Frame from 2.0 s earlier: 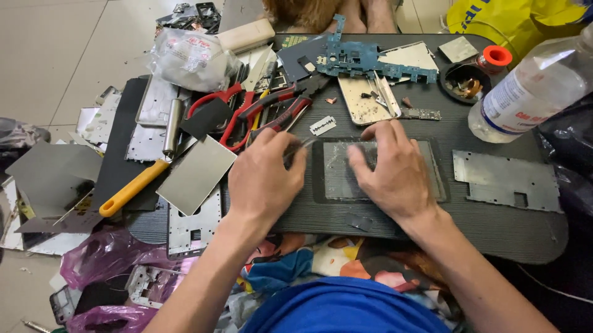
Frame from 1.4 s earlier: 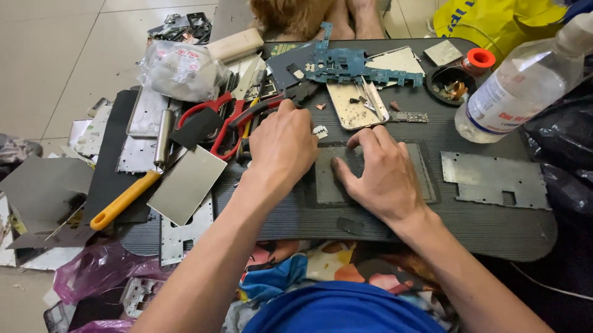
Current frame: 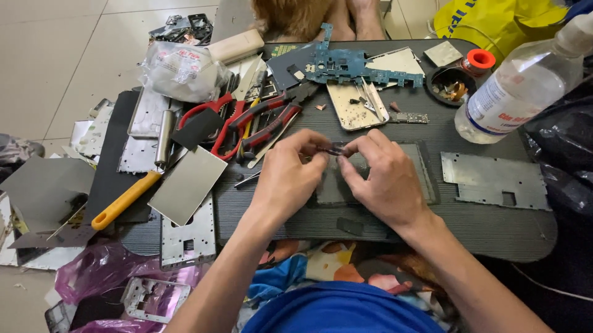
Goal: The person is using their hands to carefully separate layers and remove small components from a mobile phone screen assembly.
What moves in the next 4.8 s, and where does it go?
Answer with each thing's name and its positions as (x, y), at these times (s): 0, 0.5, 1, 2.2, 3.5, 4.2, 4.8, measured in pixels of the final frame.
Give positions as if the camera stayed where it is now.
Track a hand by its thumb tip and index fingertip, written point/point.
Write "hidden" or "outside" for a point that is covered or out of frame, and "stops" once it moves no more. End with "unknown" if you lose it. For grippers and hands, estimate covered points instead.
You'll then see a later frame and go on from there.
double-edge razor blade: (332, 150) (322, 152) hidden (317, 148) (318, 149) (323, 148) (328, 150)
left hand: (321, 159)/(331, 150) (319, 159)/(318, 157) (312, 152)/(311, 153) (304, 154)/(311, 155) (311, 153)/(313, 157) (318, 151)/(316, 156) (316, 156)/(317, 160)

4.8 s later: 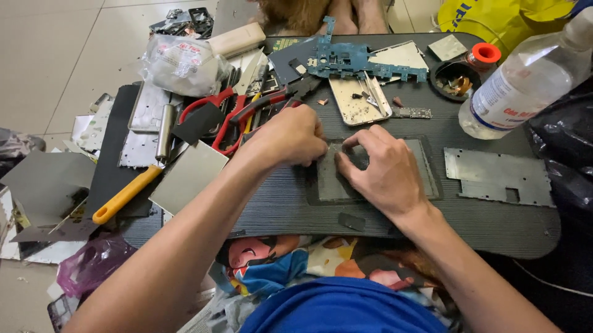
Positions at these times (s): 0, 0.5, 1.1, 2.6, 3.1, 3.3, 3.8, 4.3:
left hand: (317, 151)/(318, 155) (323, 150)/(320, 154) (311, 140)/(313, 147) (318, 144)/(321, 146) (312, 143)/(312, 147) (312, 144)/(314, 149) (318, 146)/(320, 151) (321, 146)/(322, 149)

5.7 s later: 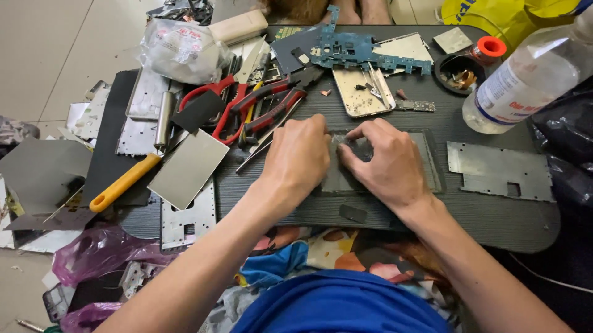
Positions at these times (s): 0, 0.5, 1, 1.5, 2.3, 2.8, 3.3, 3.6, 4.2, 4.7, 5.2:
double-edge razor blade: hidden (335, 134) (328, 138) (328, 138) (328, 138) (328, 139) (328, 139) (328, 139) (317, 134) (307, 129) (304, 125)
left hand: (323, 137)/(319, 141) (323, 137)/(321, 139) (315, 139)/(317, 147) (323, 137)/(319, 139) (319, 139)/(319, 150) (321, 144)/(319, 141) (322, 137)/(318, 146) (324, 137)/(321, 152) (321, 142)/(325, 141) (313, 135)/(303, 134) (306, 129)/(288, 131)
right hand: (339, 145)/(349, 140) (338, 143)/(348, 140) (341, 145)/(349, 139) (341, 145)/(350, 138) (340, 145)/(349, 139) (340, 146)/(350, 139) (340, 144)/(349, 139) (342, 145)/(348, 140) (340, 144)/(351, 138) (343, 150)/(325, 136) (341, 147)/(332, 142)

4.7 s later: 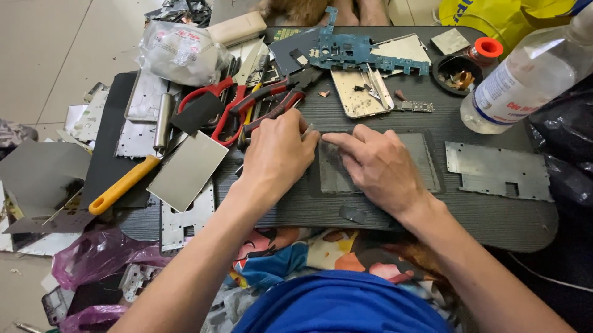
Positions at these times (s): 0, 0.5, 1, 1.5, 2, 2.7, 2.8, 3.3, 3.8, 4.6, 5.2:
double-edge razor blade: (308, 130) (304, 126) (285, 129) (298, 138) (312, 149) stops
curved metal tweezers: (240, 168) hidden hidden hidden (284, 130) (293, 130) (301, 135) (322, 139) (323, 139) (314, 141) (316, 140)
left hand: (313, 135)/(303, 135) (306, 130)/(288, 132) (276, 137)/(273, 129) (307, 138)/(303, 134) (284, 142)/(275, 129) (296, 137)/(300, 122) (303, 142)/(306, 131) (317, 146)/(314, 143) (317, 146)/(315, 146) (312, 150)/(313, 151) (314, 150)/(316, 150)
right hand: (343, 150)/(325, 137) (341, 148)/(332, 143) (341, 150)/(334, 144) (340, 149)/(334, 133) (341, 148)/(336, 142) (346, 142)/(343, 137) (346, 141)/(344, 137) (347, 143)/(346, 137) (347, 142)/(346, 139) (347, 140)/(344, 137) (339, 149)/(340, 143)

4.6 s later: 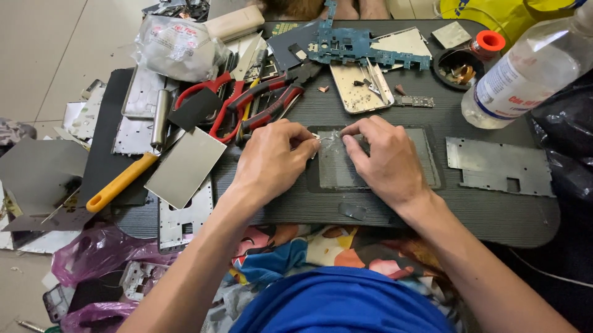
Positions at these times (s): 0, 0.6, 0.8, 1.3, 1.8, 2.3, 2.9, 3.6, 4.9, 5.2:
curved metal tweezers: (313, 137) (315, 136) (315, 137) (310, 130) (310, 129) (316, 125) (324, 125) (325, 127) (292, 139) (287, 137)
left hand: (312, 146)/(313, 147) (313, 146)/(316, 146) (312, 149)/(316, 148) (307, 137)/(310, 136) (305, 138)/(308, 136) (316, 123)/(315, 122) (328, 125)/(324, 125) (325, 127)/(322, 128) (292, 143)/(289, 136) (291, 139)/(281, 132)
right hand: (347, 136)/(344, 133) (338, 145)/(339, 139) (339, 144)/(343, 142) (357, 90)/(361, 94) (365, 103)/(361, 101) (360, 141)/(367, 130) (357, 143)/(363, 131) (356, 142)/(363, 131) (364, 150)/(389, 126) (372, 147)/(390, 126)

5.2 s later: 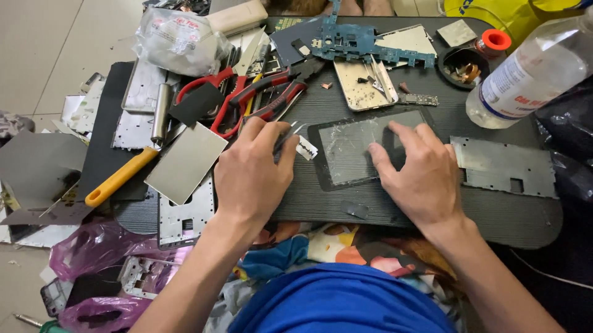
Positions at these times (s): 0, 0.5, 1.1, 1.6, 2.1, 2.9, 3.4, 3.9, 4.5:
curved metal tweezers: (288, 135) (306, 155) (311, 145) (316, 144) (313, 137) hidden hidden hidden hidden
left hand: (292, 137)/(282, 130) (306, 160)/(301, 159) (303, 153)/(301, 151) (311, 151)/(308, 152) (309, 144)/(304, 144) (299, 137)/(295, 132) (300, 137)/(301, 130) (302, 136)/(304, 132) (304, 137)/(306, 132)
right hand: (375, 146)/(393, 124) (350, 156)/(382, 124) (368, 158)/(381, 123) (360, 158)/(377, 123) (362, 157)/(382, 123) (364, 152)/(381, 124) (365, 152)/(380, 125) (366, 154)/(381, 128) (368, 154)/(380, 133)

